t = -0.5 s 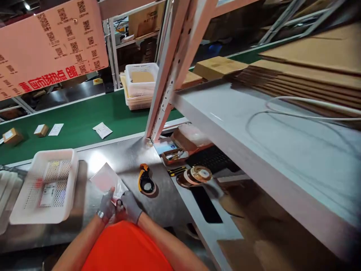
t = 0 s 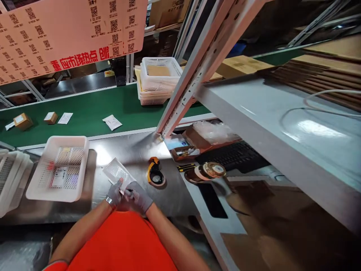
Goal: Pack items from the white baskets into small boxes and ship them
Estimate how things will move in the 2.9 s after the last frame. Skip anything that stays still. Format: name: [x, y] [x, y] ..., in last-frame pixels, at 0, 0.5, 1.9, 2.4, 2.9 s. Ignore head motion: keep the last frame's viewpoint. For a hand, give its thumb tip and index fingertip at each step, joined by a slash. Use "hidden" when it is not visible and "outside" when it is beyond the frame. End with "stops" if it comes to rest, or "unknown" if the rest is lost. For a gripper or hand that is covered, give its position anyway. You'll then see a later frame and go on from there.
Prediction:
translucent mailer bag with pink contents: [119, 175] [122, 183] [121, 181] stops
right hand: [122, 188]/[128, 192] [131, 186]/[131, 183] unknown

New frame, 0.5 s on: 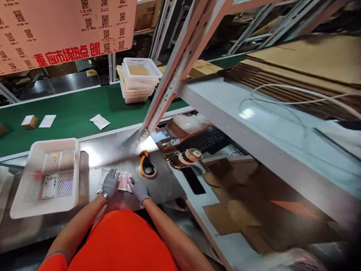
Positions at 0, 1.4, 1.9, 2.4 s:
left hand: [119, 183]/[120, 176] [123, 189]/[119, 172] [121, 186]/[117, 170] [125, 190]/[120, 171]

